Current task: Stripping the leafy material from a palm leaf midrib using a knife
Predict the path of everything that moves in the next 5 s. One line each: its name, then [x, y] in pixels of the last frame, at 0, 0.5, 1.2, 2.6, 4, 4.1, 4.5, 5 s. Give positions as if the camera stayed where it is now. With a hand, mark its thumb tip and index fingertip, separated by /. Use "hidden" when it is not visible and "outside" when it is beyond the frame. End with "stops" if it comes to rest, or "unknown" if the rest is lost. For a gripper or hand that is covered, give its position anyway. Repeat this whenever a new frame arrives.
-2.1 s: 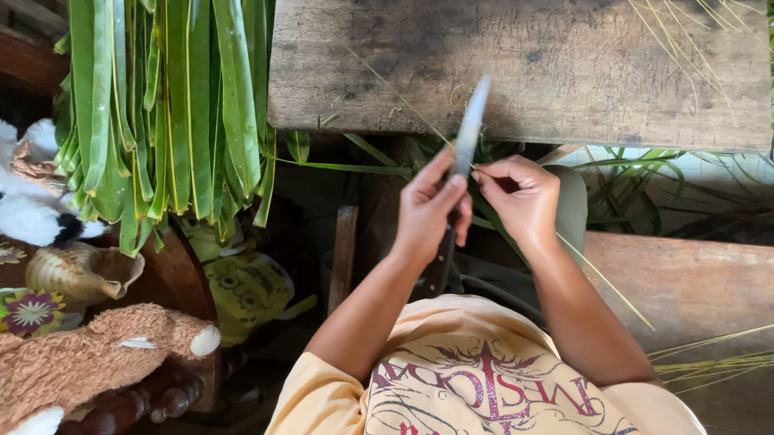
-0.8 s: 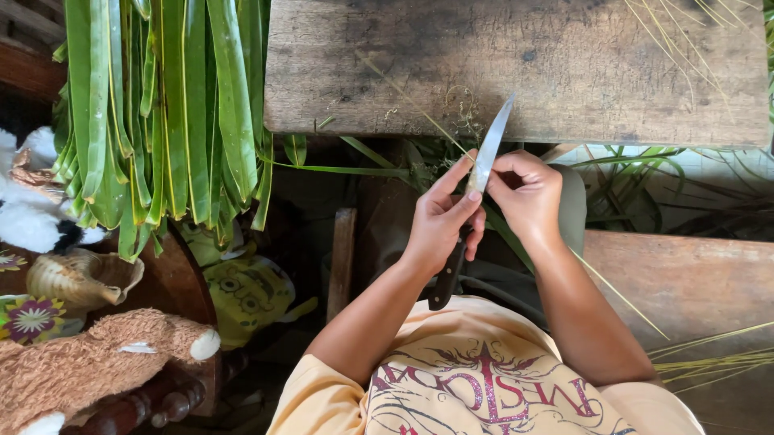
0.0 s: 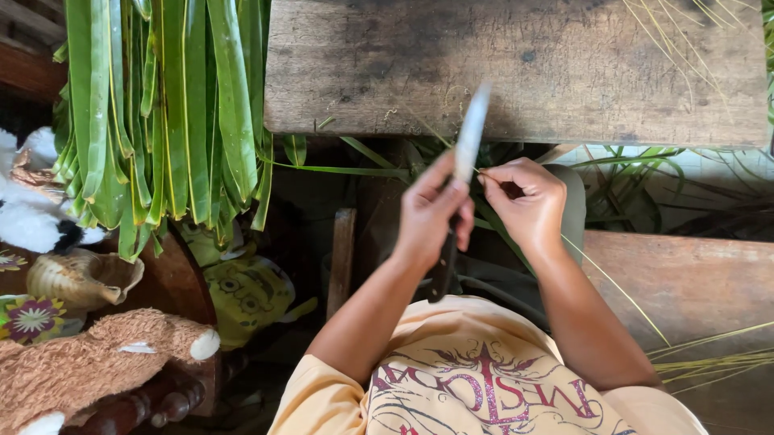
black-handled knife: [460, 184] [445, 169] [479, 192] [475, 193] [466, 190] [455, 182] [452, 177] [448, 175]
thin palm leaf midrib: [514, 201] [506, 195] [497, 178] [495, 177] [517, 200] [517, 207] [524, 213] [529, 216]
left hand: [462, 182]/[457, 150] [447, 171]/[437, 133] [481, 195]/[477, 155] [476, 195]/[469, 154] [469, 189]/[458, 150] [458, 180]/[449, 142] [455, 175]/[444, 137] [451, 175]/[439, 138]

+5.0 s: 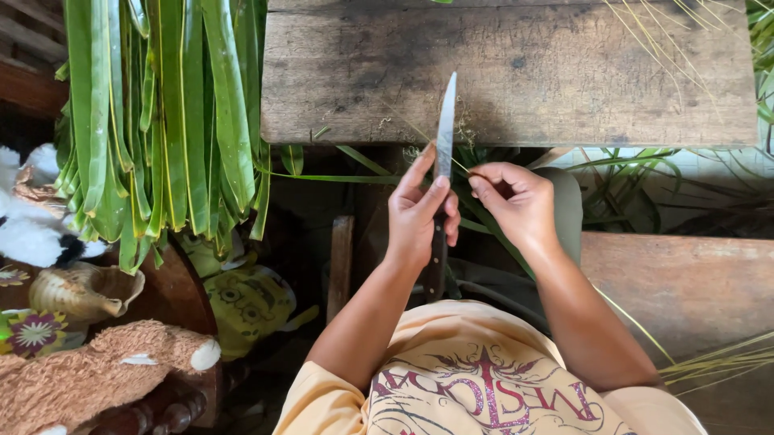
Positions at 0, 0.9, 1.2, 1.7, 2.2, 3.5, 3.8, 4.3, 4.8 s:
black-handled knife: [441, 181] [431, 172] [449, 180] [441, 169] [457, 185] [466, 194] [447, 177] [461, 180] [461, 186]
thin palm leaf midrib: [522, 220] [534, 233] [554, 242] [557, 246] [564, 247] [562, 249] [557, 246] [574, 252] [578, 248]
left hand: [444, 181]/[432, 145] [433, 170]/[421, 135] [453, 179]/[441, 142] [442, 167]/[432, 131] [461, 184]/[445, 143] [468, 194]/[465, 155] [449, 174]/[443, 138] [459, 181]/[459, 145] [462, 187]/[458, 144]
right hand: [471, 180]/[466, 173] [476, 182]/[474, 180] [463, 182]/[466, 172] [468, 186]/[467, 191] [483, 171]/[479, 175] [481, 173]/[475, 175] [479, 174]/[474, 174] [489, 167]/[483, 165] [490, 168]/[485, 163]

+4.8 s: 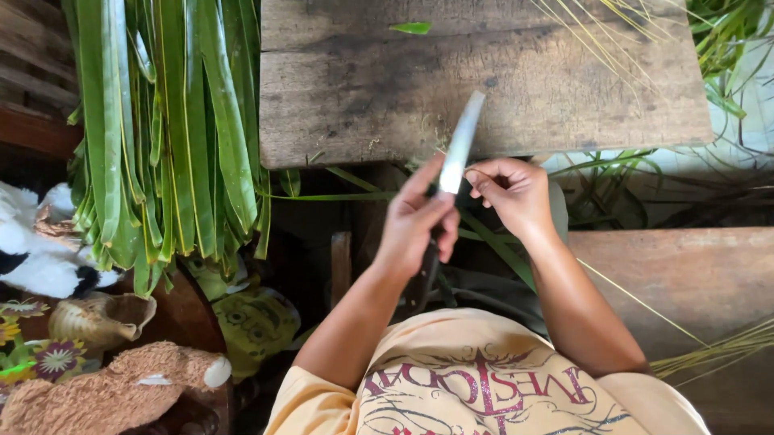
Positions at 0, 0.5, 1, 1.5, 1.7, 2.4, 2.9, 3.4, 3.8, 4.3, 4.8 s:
black-handled knife: [446, 195] [443, 203] [451, 209] [449, 211] [425, 202] [446, 211] [449, 215] [461, 222] [458, 221] [423, 196] [427, 192]
thin palm leaf midrib: [559, 244] [530, 228] [534, 239] [532, 237] [531, 235] [542, 234] [542, 227] [539, 224] [539, 227] [542, 226] [517, 212]
left hand: [448, 196]/[441, 157] [444, 203]/[438, 166] [450, 209]/[446, 173] [451, 210]/[448, 177] [429, 201]/[419, 166] [447, 211]/[441, 175] [451, 213]/[446, 178] [463, 223]/[456, 181] [460, 220]/[453, 182] [424, 194]/[417, 165] [429, 191]/[416, 155]
right hand: [472, 177]/[467, 173] [474, 186]/[469, 180] [474, 194]/[467, 189] [472, 193]/[465, 190] [474, 194]/[468, 188] [476, 196]/[472, 187] [475, 197]/[472, 188] [477, 196]/[474, 192] [475, 194]/[473, 190] [473, 193]/[471, 186] [460, 181]/[459, 171]

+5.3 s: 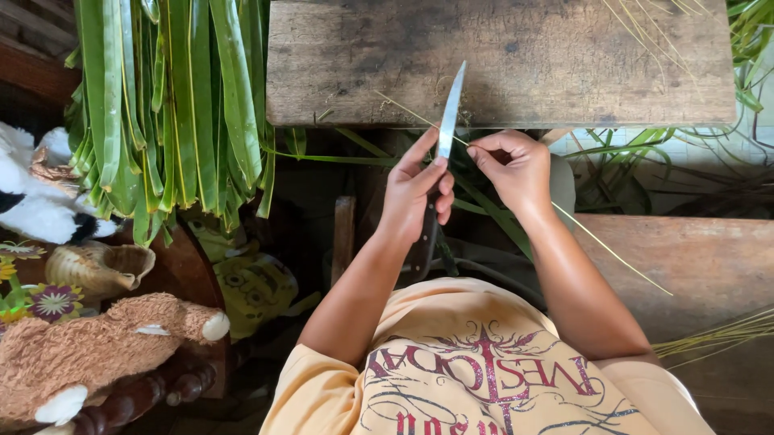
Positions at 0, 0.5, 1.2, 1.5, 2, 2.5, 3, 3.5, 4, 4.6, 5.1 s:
black-handled knife: [440, 163] [449, 169] [443, 170] [440, 171] [455, 183] [449, 176] [453, 178] [443, 174] [454, 179] [456, 183] [435, 171]
thin palm leaf midrib: [528, 184] [528, 179] [535, 179] [535, 178] [536, 178] [531, 182] [527, 184] [518, 176] [516, 173] [530, 178] [531, 180]
left hand: [445, 161]/[438, 125] [451, 166]/[446, 132] [451, 168]/[448, 133] [445, 164]/[442, 131] [459, 179]/[455, 144] [452, 171]/[446, 136] [456, 173]/[452, 137] [446, 170]/[441, 137] [457, 177]/[448, 137] [462, 176]/[459, 141] [437, 163]/[429, 132]

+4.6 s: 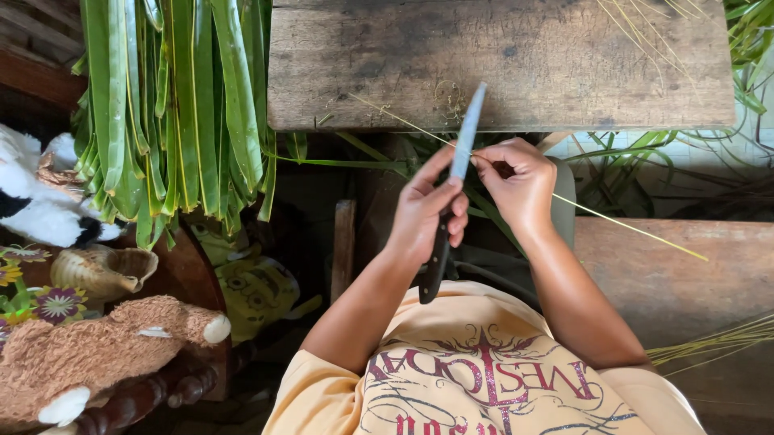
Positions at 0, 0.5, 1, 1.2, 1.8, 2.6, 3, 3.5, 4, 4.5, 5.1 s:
black-handled knife: [453, 186] [432, 175] [463, 187] [467, 188] [448, 176] [457, 182] [451, 180] [454, 181] [462, 185] [436, 171] [465, 192]
thin palm leaf midrib: [526, 181] [528, 183] [525, 194] [508, 183] [507, 188] [526, 204] [530, 208] [525, 201] [498, 176] [503, 175] [483, 165]
left hand: [459, 180]/[456, 145] [434, 167]/[427, 136] [466, 187]/[457, 144] [465, 186]/[461, 146] [450, 173]/[446, 136] [459, 182]/[455, 148] [452, 177]/[445, 139] [455, 179]/[448, 141] [464, 183]/[460, 146] [437, 168]/[428, 131] [468, 190]/[464, 152]

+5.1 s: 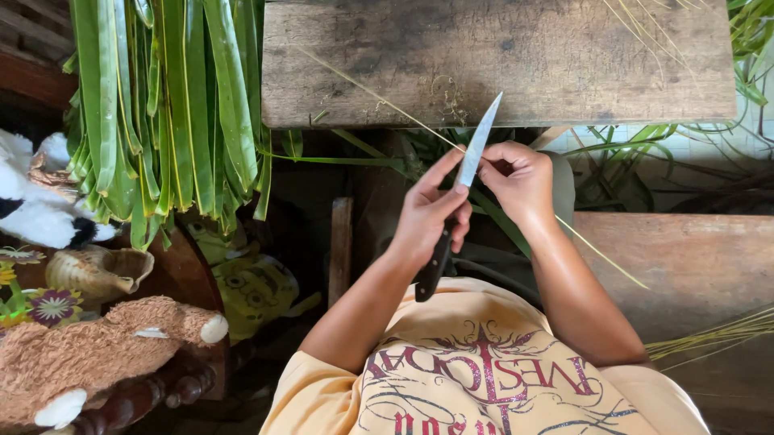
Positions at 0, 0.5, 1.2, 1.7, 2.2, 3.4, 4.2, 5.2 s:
black-handled knife: [462, 188] [427, 166] [448, 177] [464, 189] [438, 170] [440, 168] [456, 180] [426, 159]
thin palm leaf midrib: [480, 161] [498, 173] [485, 171] [482, 165] [479, 165] [482, 164] [474, 159] [478, 164]
left hand: [464, 187]/[460, 148] [431, 163]/[420, 127] [450, 179]/[446, 137] [461, 187]/[458, 147] [439, 168]/[436, 133] [442, 167]/[430, 129] [459, 179]/[455, 142] [426, 157]/[421, 128]

